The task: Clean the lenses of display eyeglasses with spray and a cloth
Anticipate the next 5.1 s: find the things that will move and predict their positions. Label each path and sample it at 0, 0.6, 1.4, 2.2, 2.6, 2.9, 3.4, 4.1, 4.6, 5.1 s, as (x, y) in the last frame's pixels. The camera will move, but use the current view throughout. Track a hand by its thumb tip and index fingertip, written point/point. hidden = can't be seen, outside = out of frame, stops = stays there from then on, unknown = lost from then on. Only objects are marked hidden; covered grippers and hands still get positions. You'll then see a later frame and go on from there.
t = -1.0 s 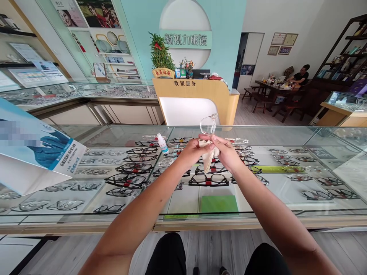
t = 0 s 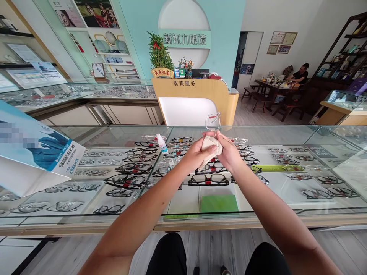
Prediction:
clear-framed eyeglasses: (213, 132) (213, 132) (214, 131) (213, 132) (212, 133) (211, 133) (216, 131) (219, 129) (216, 141) (216, 141)
beige cleaning cloth: (210, 147) (210, 147) (212, 148) (210, 149) (208, 150) (208, 150) (213, 148) (185, 136) (196, 144) (196, 147)
left hand: (220, 146)/(218, 141) (222, 148)/(217, 140) (212, 139)/(213, 146) (212, 138)/(209, 147) (211, 136)/(208, 147) (214, 140)/(212, 145) (215, 142)/(216, 144) (197, 131)/(190, 142) (216, 152)/(203, 124) (214, 150)/(205, 128)
right hand: (216, 130)/(206, 135) (216, 131)/(206, 134) (217, 130)/(206, 134) (215, 132)/(204, 133) (213, 134)/(202, 137) (212, 135)/(201, 138) (219, 129)/(210, 132) (224, 128)/(217, 139) (217, 139)/(217, 154) (220, 137)/(220, 152)

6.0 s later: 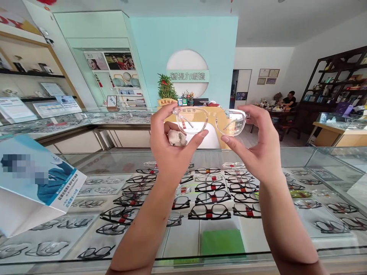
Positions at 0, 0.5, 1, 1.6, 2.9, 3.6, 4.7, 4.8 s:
left hand: (207, 131)/(178, 104) (208, 131)/(179, 105) (207, 131)/(184, 104) (206, 129)/(182, 103) (204, 131)/(185, 109) (207, 131)/(184, 109) (214, 135)/(187, 108) (214, 135)/(188, 108)
right hand: (223, 137)/(233, 105) (226, 135)/(239, 103) (228, 134)/(243, 104) (228, 132)/(243, 104) (228, 131)/(241, 105) (228, 132)/(241, 106) (226, 132)/(239, 113) (225, 132)/(239, 113)

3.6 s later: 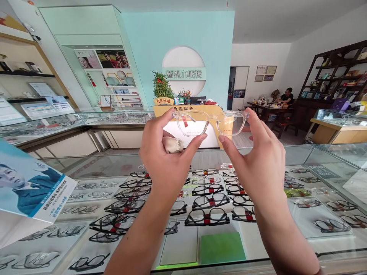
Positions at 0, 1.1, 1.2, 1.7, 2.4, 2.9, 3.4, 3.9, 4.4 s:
beige cleaning cloth: (173, 144) (175, 147) (175, 147) (170, 142) (171, 141) (172, 145) (171, 142) (172, 141) (179, 139)
left hand: (202, 134)/(175, 111) (209, 139)/(178, 110) (210, 139)/(178, 110) (202, 132)/(173, 110) (197, 131)/(171, 106) (201, 136)/(166, 107) (199, 133)/(169, 107) (199, 133)/(176, 108) (207, 135)/(190, 115)
right hand: (225, 135)/(239, 106) (223, 136)/(236, 113) (222, 136)/(236, 113) (222, 134)/(238, 106) (223, 135)/(236, 103) (228, 131)/(237, 102) (239, 124)/(234, 107) (255, 120)/(241, 108) (258, 117)/(248, 124)

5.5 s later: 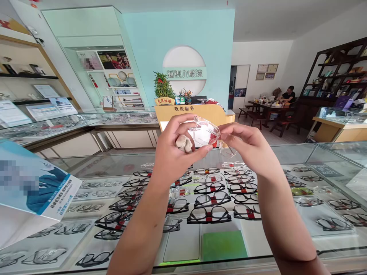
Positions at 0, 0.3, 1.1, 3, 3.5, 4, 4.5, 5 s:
clear-framed eyeglasses: (214, 139) (211, 132) (202, 117) (211, 167) (206, 181) (206, 181) hidden hidden
beige cleaning cloth: (184, 143) (185, 140) (188, 137) hidden (173, 206) (163, 217) (199, 164) (201, 171)
gray-framed eyeglasses: (171, 225) (171, 225) (171, 225) (171, 225) (171, 225) (175, 222) (214, 161) (215, 168)
left hand: (212, 146)/(196, 119) (209, 143)/(192, 121) (212, 128)/(208, 132) (205, 164)/(207, 165) (166, 214)/(165, 219) (163, 226)/(157, 233) (215, 163)/(210, 164) (216, 168)/(212, 170)
right hand: (221, 136)/(219, 141) (222, 132)/(220, 137) (209, 134)/(206, 136) unknown

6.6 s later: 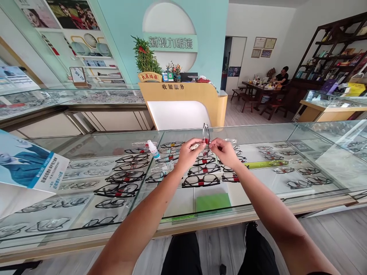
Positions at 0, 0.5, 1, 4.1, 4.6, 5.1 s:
gray-framed eyeglasses: (206, 141) (204, 139) (209, 141) (217, 137) stops
right hand: (209, 145)/(212, 149) (223, 134)/(225, 133) (214, 141)/(223, 130) (209, 147)/(207, 145) stops

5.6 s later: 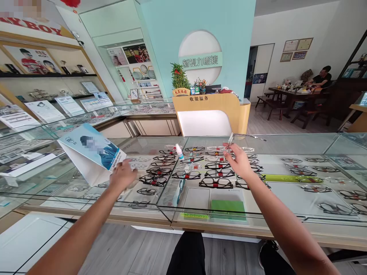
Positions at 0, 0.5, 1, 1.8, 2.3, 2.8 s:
small white spray bottle: (179, 152) (180, 150) (207, 138) (204, 145) (211, 150) (218, 150)
gray-framed eyeglasses: (231, 143) (232, 141) (236, 139) (226, 145) (221, 148) (232, 144)
left hand: (139, 167)/(135, 161) (184, 149)/(179, 148) (207, 133)/(209, 134) (202, 135)/(207, 152) (214, 144)/(215, 155) (224, 150)/(219, 159)
right hand: (225, 151)/(224, 151) (226, 148)/(224, 150) (231, 144)/(226, 145) (225, 148)/(218, 153) (223, 150)/(215, 158) (232, 142)/(221, 148)

